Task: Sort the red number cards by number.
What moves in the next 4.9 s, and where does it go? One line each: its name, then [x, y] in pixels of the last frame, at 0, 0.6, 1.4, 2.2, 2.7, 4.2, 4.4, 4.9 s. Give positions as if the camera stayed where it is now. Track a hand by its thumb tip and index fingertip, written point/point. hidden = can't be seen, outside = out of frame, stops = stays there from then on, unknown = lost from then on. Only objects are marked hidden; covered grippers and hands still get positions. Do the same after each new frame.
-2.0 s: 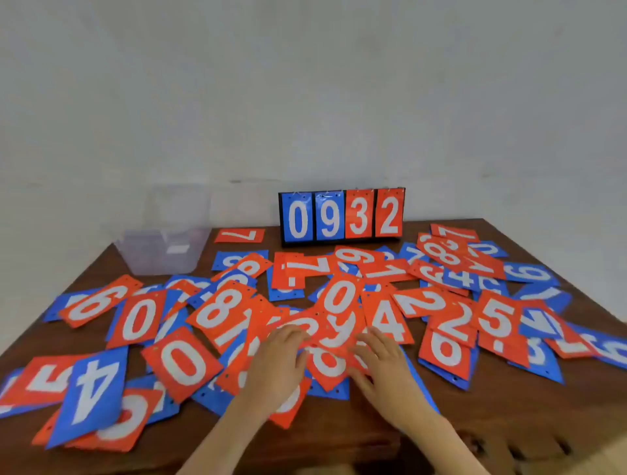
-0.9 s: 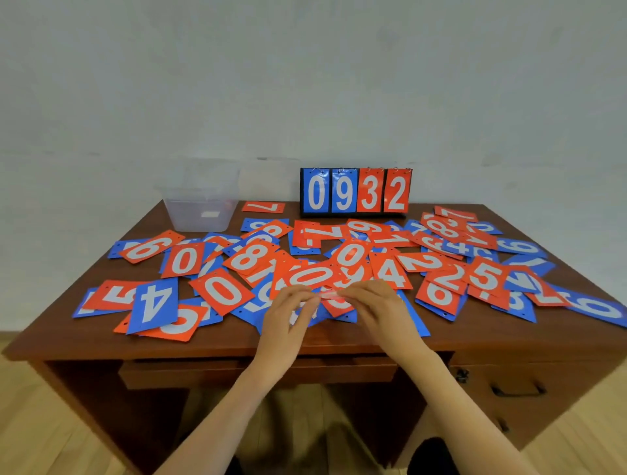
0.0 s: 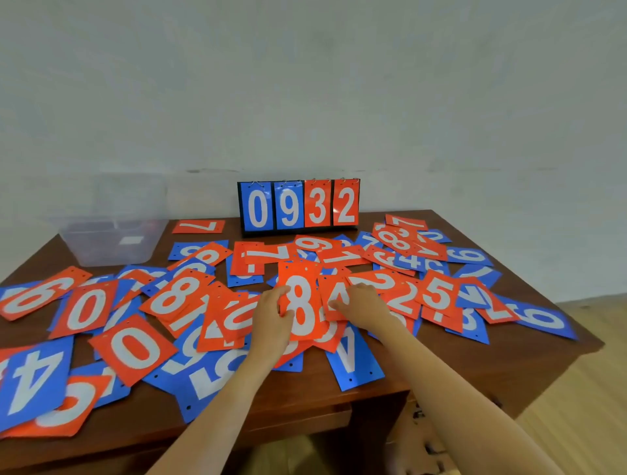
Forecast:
stack of red number cards: [300, 302] [287, 308] [355, 306] [326, 299] [345, 311] [346, 306] [341, 306] [330, 309]
red card with 4 and 3 faces: [336, 294] [326, 280] [375, 311] [329, 301] [349, 315] hidden hidden hidden
red card with 2 and 3 faces: [377, 281] [377, 281] [377, 281] [386, 279] [392, 267] [349, 302] [345, 302] [334, 308]
red card with 2 and 3 faces: [404, 298] [404, 298] [404, 298] [404, 298] [404, 298] [404, 290] [400, 288] [369, 284]
left hand: [291, 307]/[289, 284] [277, 311]/[276, 289] [359, 306]/[356, 289] [314, 296]/[316, 276] [333, 304]/[331, 282] [336, 306]/[338, 285] [332, 304]/[333, 284] [320, 310]/[321, 289]
right hand: [332, 301]/[351, 292] [334, 286]/[334, 284] [395, 313]/[399, 305] [363, 284]/[362, 291] [423, 272]/[434, 257] [374, 293]/[403, 289] [375, 291]/[397, 291] [388, 289]/[386, 283]

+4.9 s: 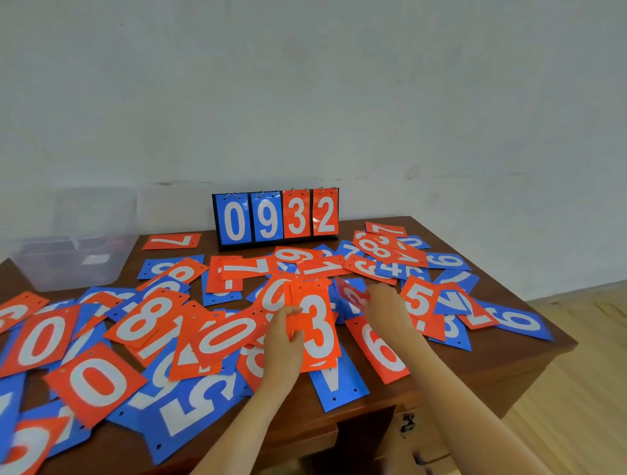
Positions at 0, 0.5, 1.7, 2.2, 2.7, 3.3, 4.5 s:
stack of red number cards: [312, 324] [326, 336] [312, 334] [332, 317] [323, 281] [314, 282] [364, 331]
red card with 2 and 3 faces: [351, 296] [340, 320] [312, 333] hidden hidden hidden hidden
red card with 6 and 5 faces: [380, 350] [380, 350] [366, 302] [341, 315] [327, 281] [317, 284] hidden
red card with 6 and 5 faces: [367, 268] [367, 268] [367, 268] [367, 268] [359, 263] [358, 264] [370, 335]
left hand: [301, 327]/[302, 305] [314, 332]/[317, 312] [296, 334]/[308, 317] [327, 315]/[326, 299] [313, 280]/[318, 266] [304, 280]/[307, 266] [350, 326]/[354, 303]
right hand: [370, 300]/[368, 293] [359, 328]/[363, 320] [383, 295]/[383, 283] [352, 308]/[356, 295] [354, 273]/[364, 254] [357, 267]/[355, 265] [408, 312]/[424, 298]

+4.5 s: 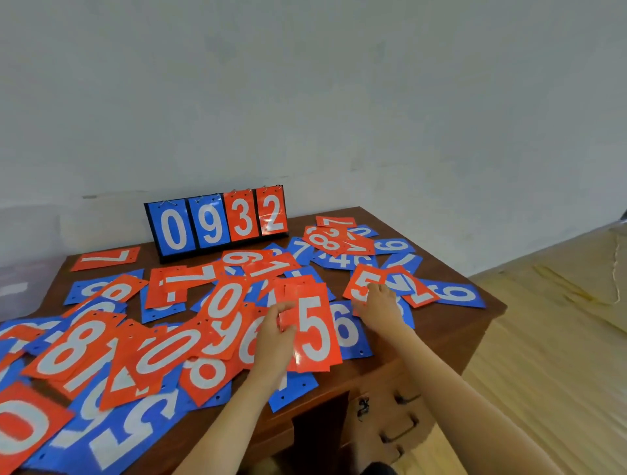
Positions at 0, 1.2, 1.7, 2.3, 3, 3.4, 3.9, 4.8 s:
stack of red number cards: [308, 325] [289, 320] [313, 328] [296, 324] [298, 315] [261, 315] [263, 311] [316, 317]
red card with 6 and 5 faces: [313, 328] [295, 331] hidden hidden hidden hidden hidden hidden
red card with 5 and 4 faces: [364, 285] [329, 289] [325, 324] [299, 326] [301, 320] [266, 315] hidden hidden
red number 1 card: [414, 289] [414, 289] [414, 289] [400, 278] [350, 255] [295, 299] [271, 306] [323, 317]
left hand: [294, 322]/[296, 299] [277, 319]/[276, 298] [308, 325]/[301, 305] [282, 327]/[289, 307] [281, 315]/[287, 293] [245, 321]/[245, 295] [258, 313]/[246, 295] [309, 316]/[307, 296]
right hand: [354, 300]/[369, 284] [347, 297]/[341, 290] [345, 327]/[348, 323] [388, 290]/[410, 281] [373, 261]/[370, 242] [318, 298]/[316, 289] [292, 305]/[295, 300] [373, 308]/[404, 289]

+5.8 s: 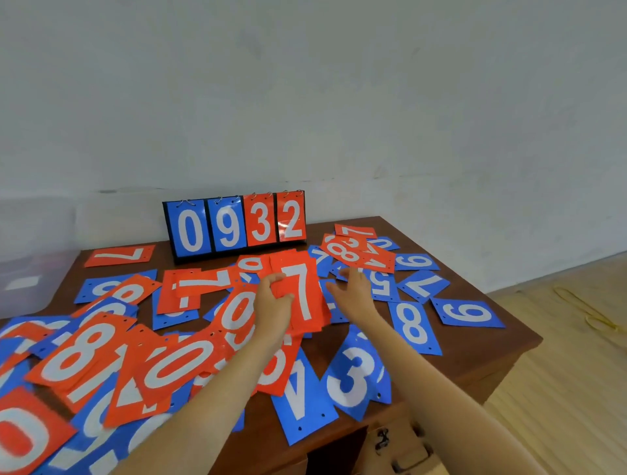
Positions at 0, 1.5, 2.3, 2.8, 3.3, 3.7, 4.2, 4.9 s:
stack of red number cards: [299, 292] [282, 316] [317, 290] [326, 269] [317, 272] [291, 284] [254, 318] [260, 340]
red number 7 card: [301, 293] [278, 330] hidden hidden hidden hidden hidden hidden
red number 8 card: [343, 251] [298, 289] [319, 290] [326, 270] [316, 273] [291, 285] [253, 324] [247, 349]
red number 4 card: [374, 262] [374, 262] [374, 262] [356, 249] [352, 247] [336, 248] [277, 341] [256, 349]
left hand: [289, 292]/[283, 272] [268, 299]/[278, 284] [304, 290]/[313, 271] [315, 268]/[321, 252] [305, 271]/[310, 253] [276, 284]/[282, 261] [242, 326]/[248, 298] [239, 336]/[245, 318]
right hand: [326, 284]/[338, 274] [329, 297]/[315, 291] [362, 277]/[372, 259] [349, 267]/[364, 250] [361, 262]/[358, 263] [353, 254]/[346, 249] [317, 337]/[307, 321] [292, 353]/[283, 339]

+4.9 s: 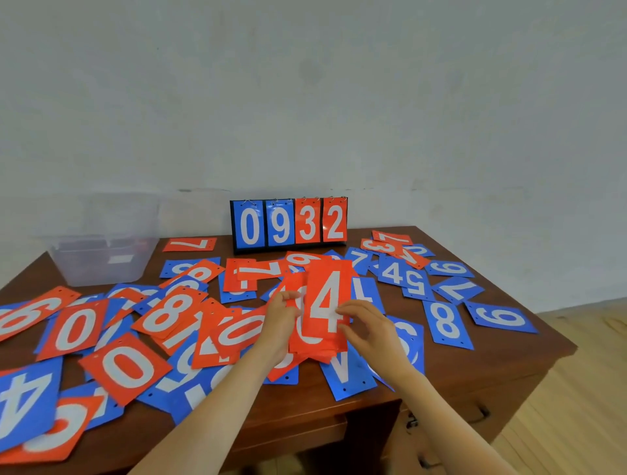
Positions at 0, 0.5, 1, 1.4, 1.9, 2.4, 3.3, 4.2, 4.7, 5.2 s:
stack of red number cards: [313, 313] [334, 280] [351, 255] [346, 258] [332, 260] [306, 293] [338, 300] [360, 256] [334, 263] [318, 293]
red number 4 card: [327, 301] [337, 276] [353, 249] [348, 252] [335, 254] [308, 289] hidden hidden hidden hidden
red number 3 card: [380, 247] [380, 247] [373, 244] [369, 245] [359, 250] [358, 287] [346, 298] [361, 257] [337, 264] [322, 296]
red number 4 card: [409, 257] [409, 257] [409, 257] [409, 257] [409, 257] [409, 257] [409, 257] [398, 252] [369, 263] [373, 291]
left hand: [297, 309]/[303, 294] [322, 289]/[330, 268] [341, 256]/[346, 243] [335, 258]/[339, 245] [320, 261]/[324, 247] [289, 294]/[297, 276] [333, 296]/[331, 283] [347, 257]/[358, 245] [320, 264]/[330, 250] [300, 296]/[311, 277]
right hand: [342, 324]/[335, 311] [355, 290]/[353, 276] [370, 251]/[381, 241] [375, 251]/[370, 250] [374, 253]/[369, 248] [376, 280]/[366, 281] [352, 305]/[353, 280] [398, 259]/[391, 254] [371, 264]/[365, 264] [380, 291]/[376, 283]

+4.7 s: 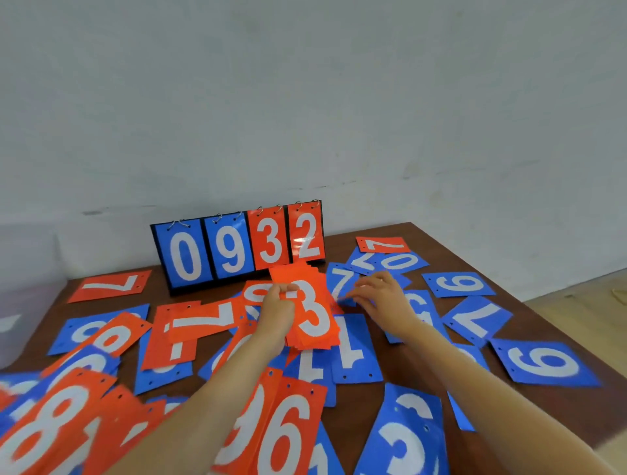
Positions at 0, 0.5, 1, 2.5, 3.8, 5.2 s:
stack of red number cards: [306, 307] [275, 382] [268, 419] [335, 281] [332, 291] outside
red number 3 card: [309, 309] [281, 386] [259, 436] hidden hidden hidden
red number 4 card: [355, 297] [363, 370] [303, 429] [336, 280] [334, 289] hidden
red number 7 card: [382, 245] [382, 245] [382, 245] [385, 245] [379, 272] [188, 462]
left hand: [285, 309]/[298, 287] [245, 392]/[262, 354] [251, 416]/[253, 386] [321, 283]/[328, 264] [321, 291]/[324, 269] outside/[161, 442]
right hand: [358, 298]/[350, 297] [373, 363]/[366, 353] [335, 423]/[333, 377] [355, 251]/[360, 244] [374, 266]/[389, 251] [243, 439]/[262, 404]

